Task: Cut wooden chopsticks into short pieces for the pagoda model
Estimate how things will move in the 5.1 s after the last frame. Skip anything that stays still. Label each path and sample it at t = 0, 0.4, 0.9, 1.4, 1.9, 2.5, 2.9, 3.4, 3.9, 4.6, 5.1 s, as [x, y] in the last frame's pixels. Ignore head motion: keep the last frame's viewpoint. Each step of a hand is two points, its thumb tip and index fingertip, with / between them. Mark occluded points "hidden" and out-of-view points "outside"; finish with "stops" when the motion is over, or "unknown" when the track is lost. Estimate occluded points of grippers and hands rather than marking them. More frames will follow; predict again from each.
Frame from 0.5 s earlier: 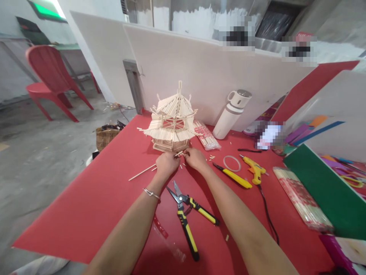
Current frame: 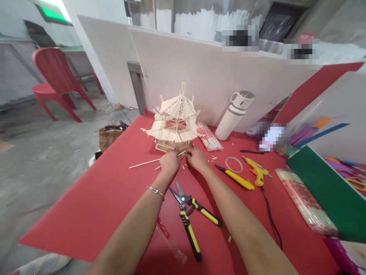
wooden chopstick: [171, 160] [171, 160] [167, 169] [165, 168] [165, 168] [165, 168] [165, 167] [165, 166] [168, 168] stops
short cut chopstick piece: hidden hidden hidden hidden hidden hidden [206, 160] [204, 160] [188, 164] stops
left hand: [181, 156]/[178, 156] [181, 156]/[178, 156] [178, 164]/[176, 169] [175, 165]/[174, 170] [175, 165]/[174, 168] [176, 165]/[174, 169] [176, 165]/[176, 167] [176, 164]/[176, 166] [179, 166]/[183, 164] stops
right hand: [187, 155]/[185, 154] [189, 156]/[187, 154] [202, 181]/[200, 183] [186, 172]/[189, 167] [187, 166]/[185, 163] [188, 166]/[185, 166] [193, 178]/[189, 178] [204, 160]/[205, 162] [190, 164]/[190, 167] stops

